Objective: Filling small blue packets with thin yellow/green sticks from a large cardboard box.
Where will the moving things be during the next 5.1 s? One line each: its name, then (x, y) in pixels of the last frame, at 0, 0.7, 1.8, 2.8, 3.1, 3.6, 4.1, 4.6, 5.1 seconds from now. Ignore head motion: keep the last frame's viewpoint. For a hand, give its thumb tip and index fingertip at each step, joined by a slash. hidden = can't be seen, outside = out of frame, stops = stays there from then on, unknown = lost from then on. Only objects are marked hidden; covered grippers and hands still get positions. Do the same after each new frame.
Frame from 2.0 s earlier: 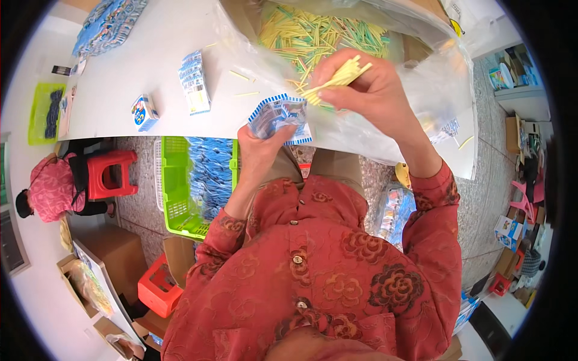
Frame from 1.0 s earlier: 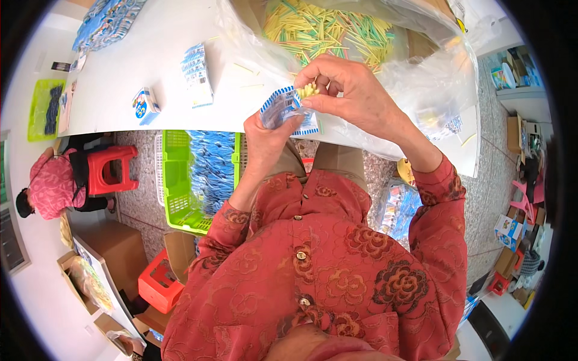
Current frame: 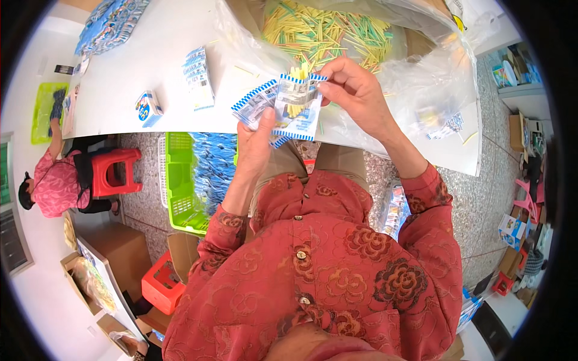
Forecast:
stack of empty blue-and-white packets: (256, 106) (262, 119) (216, 149) (212, 138) (222, 132) (226, 128) (226, 133) (225, 134) (230, 134)
blue-and-white packet: (298, 106) (311, 84) (228, 97) (203, 89) stops
bunch of yellow sticks: (298, 90) (308, 92) (226, 104) hidden hidden hidden hidden hidden hidden
left hand: (270, 109)/(274, 98) (260, 113)/(267, 102) (213, 147)/(222, 141) (212, 134)/(220, 128) (230, 131)/(233, 123) (241, 131)/(239, 121) (244, 133)/(240, 120) (245, 134)/(238, 122) (251, 134)/(244, 123)
right hand: (321, 87)/(320, 81) (329, 74)/(330, 70) (223, 100)/(223, 92) (210, 101)/(213, 93) (229, 119)/(239, 114) (241, 110)/(242, 105) (245, 115)/(250, 112) (245, 120)/(238, 108) (259, 121)/(250, 110)

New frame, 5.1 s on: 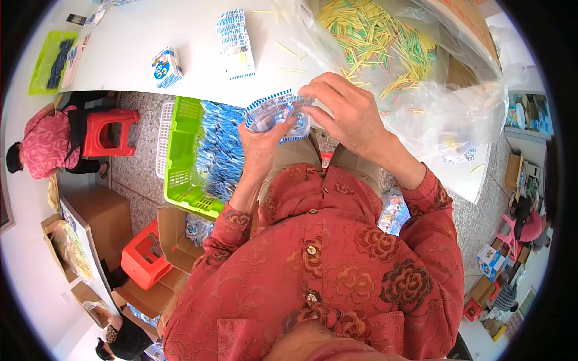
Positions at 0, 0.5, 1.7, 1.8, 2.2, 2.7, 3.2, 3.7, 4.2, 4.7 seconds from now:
stack of empty blue-and-white packets: (267, 114) (271, 113) (280, 118) (281, 117) (287, 114) (289, 102) (299, 100) (303, 102) (272, 109) (272, 109)
blue-and-white packet: (288, 116) (292, 118) (297, 128) (296, 127) (298, 120) (300, 107) (309, 107) (323, 108) (293, 112) (293, 112)
left hand: (291, 119)/(285, 105) (293, 120)/(285, 104) (301, 137)/(296, 117) (305, 137)/(298, 115) (311, 126)/(304, 115) (313, 115)/(306, 102) (322, 112)/(319, 105) (325, 113)/(321, 98) (299, 118)/(288, 99) (298, 120)/(288, 99)
right hand: (310, 108)/(307, 94) (314, 109)/(309, 100) (313, 127)/(313, 120) (313, 130)/(313, 123) (324, 132)/(320, 123) (328, 123)/(327, 113) (328, 117)/(325, 103) (370, 93)/(370, 76) (341, 49)/(340, 39) (334, 42)/(331, 41)

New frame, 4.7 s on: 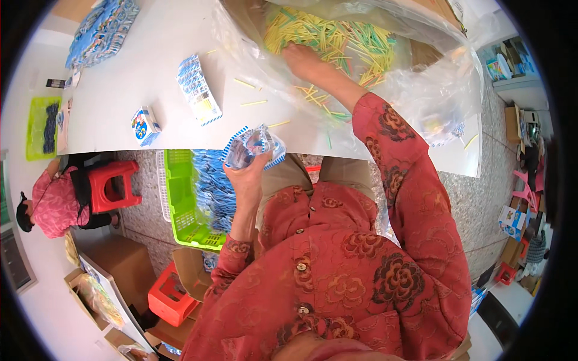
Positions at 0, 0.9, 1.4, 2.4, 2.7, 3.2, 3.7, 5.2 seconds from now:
stack of empty blue-and-white packets: (241, 148) (245, 148) (268, 138) (305, 126) (302, 126) (296, 125) (275, 133) (320, 100)
blue-and-white packet: (261, 145) (266, 146) (291, 140) (322, 136) (322, 135) (318, 133) (299, 135) (337, 109)
bunch of yellow and green sticks: hidden (339, 54) (341, 76) (340, 120) (340, 112) (323, 119) (299, 123) (345, 93)
left hand: (267, 152)/(254, 134) (271, 154)/(257, 137) (291, 145)/(280, 129) (321, 138)/(318, 131) (323, 140)/(319, 128) (317, 139)/(312, 124) (299, 143)/(291, 124) (336, 113)/(332, 105)
right hand: (290, 59)/(288, 59) (330, 61)/(330, 60) (336, 81)/(336, 74) (333, 128)/(332, 116) (334, 122)/(331, 110) (335, 96)/(323, 89) (335, 61)/(325, 54) (364, 86)/(357, 80)

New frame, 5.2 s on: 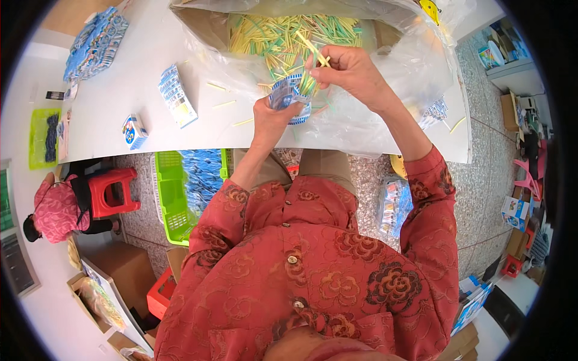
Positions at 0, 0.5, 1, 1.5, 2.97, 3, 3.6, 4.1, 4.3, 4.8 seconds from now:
stack of empty blue-and-white packets: (283, 94) (284, 79) (282, 79) (279, 84) (284, 99) (285, 100) (262, 112) (251, 118) (243, 120) (234, 122)
blue-and-white packet: (301, 101) (302, 87) (301, 86) (297, 92) (306, 108) (308, 109) (283, 115) (269, 119) (266, 119) (260, 115)
bunch of yellow and green sticks: (307, 85) (308, 72) (308, 69) (306, 74) (312, 89) (313, 89) (285, 101) (276, 112) (267, 100) (261, 89)
few yellow sticks: (312, 49) (306, 61) (311, 56) hidden hidden hidden hidden hidden hidden hidden
left hand: (299, 104)/(296, 97) (301, 92)/(295, 84) (300, 92)/(295, 85) (297, 95)/(294, 89) (304, 111)/(300, 99) (306, 111)/(302, 100) (284, 122)/(282, 108) (270, 124)/(268, 113) (266, 126)/(261, 111) (254, 125)/(249, 110)
right hand: (313, 72)/(307, 68) (308, 63)/(303, 57) (318, 49)/(307, 41) (306, 59)/(298, 45) (434, 106)/(436, 98) (431, 102)/(433, 93) (293, 114)/(288, 91) (283, 112)/(277, 101) (280, 104)/(276, 96) (272, 102)/(267, 91)

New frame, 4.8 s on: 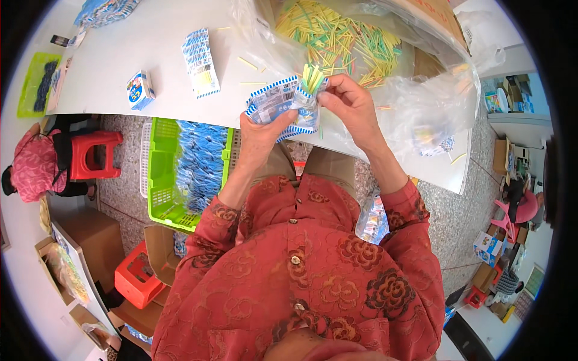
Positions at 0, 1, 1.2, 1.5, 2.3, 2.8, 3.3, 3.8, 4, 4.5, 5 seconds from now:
stack of empty blue-and-white packets: (271, 105) (233, 108) (224, 114) (206, 124) (204, 128) (240, 121) (253, 120) (250, 116) (249, 113) (260, 118) (244, 119)
blue-and-white packet: (305, 106) (314, 82) (303, 94) (288, 84) (206, 80) stops
blue-and-white packet: hidden hidden hidden hidden hidden (259, 122) (276, 123) (273, 118) (272, 118) (276, 126) (263, 120)
left hand: (293, 114)/(290, 97) (237, 105)/(234, 96) (227, 110)/(221, 101) (207, 121)/(202, 115) (213, 123)/(210, 117) (255, 121)/(254, 109) (271, 125)/(268, 111) (271, 125)/(267, 108) (269, 122)/(268, 106) (279, 133)/(276, 116) (264, 126)/(252, 105)
right hand: (322, 96)/(318, 84) (328, 83)/(319, 75) (316, 95)/(311, 85) (304, 80)/(298, 72) (218, 109)/(214, 99) (263, 104)/(269, 100) (281, 106)/(285, 102) (285, 107)/(279, 91) (290, 108)/(285, 91) (285, 132)/(285, 125) (360, 62)/(354, 54)

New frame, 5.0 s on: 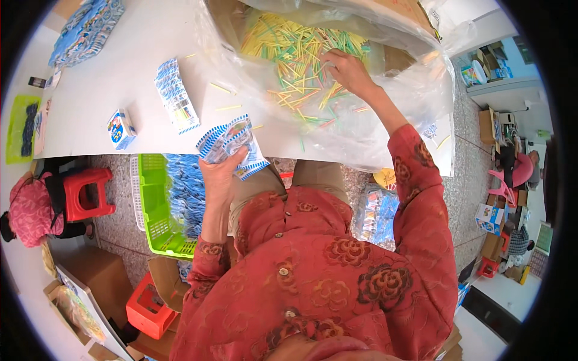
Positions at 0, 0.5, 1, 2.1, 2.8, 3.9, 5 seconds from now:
stack of empty blue-and-white packets: (224, 146) (221, 147) (220, 147) (222, 147) (256, 132) (273, 125) (255, 119)
blue-and-white packet: (242, 144) (239, 145) (239, 146) (239, 147) (278, 133) (293, 129) (297, 111)
bunch of yellow and green sticks: hidden hidden hidden (308, 44) (331, 71) (321, 101) (300, 97)
left hand: (244, 150)/(229, 131) (239, 151)/(224, 132) (239, 151)/(226, 132) (240, 153)/(224, 132) (278, 139)/(271, 120) (289, 135)/(288, 123) (278, 126)/(271, 108)
right hand: (329, 66)/(323, 59) (307, 57)/(295, 53) (292, 60)/(289, 57) (304, 53)/(308, 51) (323, 77)/(321, 71) (313, 114)/(310, 106) (322, 95)/(321, 91)

